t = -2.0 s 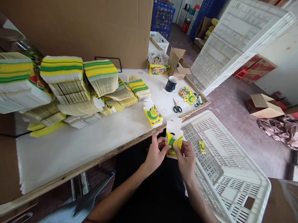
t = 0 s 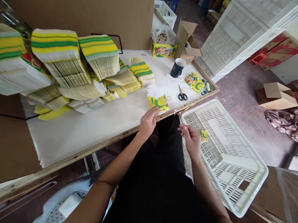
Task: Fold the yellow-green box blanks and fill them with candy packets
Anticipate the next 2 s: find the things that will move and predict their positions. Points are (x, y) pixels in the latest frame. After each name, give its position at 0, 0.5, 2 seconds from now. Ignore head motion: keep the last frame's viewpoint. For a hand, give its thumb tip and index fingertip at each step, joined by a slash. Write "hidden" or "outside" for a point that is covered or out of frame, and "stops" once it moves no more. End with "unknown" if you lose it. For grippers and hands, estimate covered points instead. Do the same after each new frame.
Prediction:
yellow-green candy box: (188, 138) (197, 136) hidden
yellow-green box blank: (158, 103) (172, 130) (173, 137)
left hand: (158, 115)/(162, 111) (168, 130)/(176, 122) (174, 137)/(176, 126)
right hand: (184, 126)/(180, 125) (176, 133)/(178, 128) (177, 134)/(178, 127)

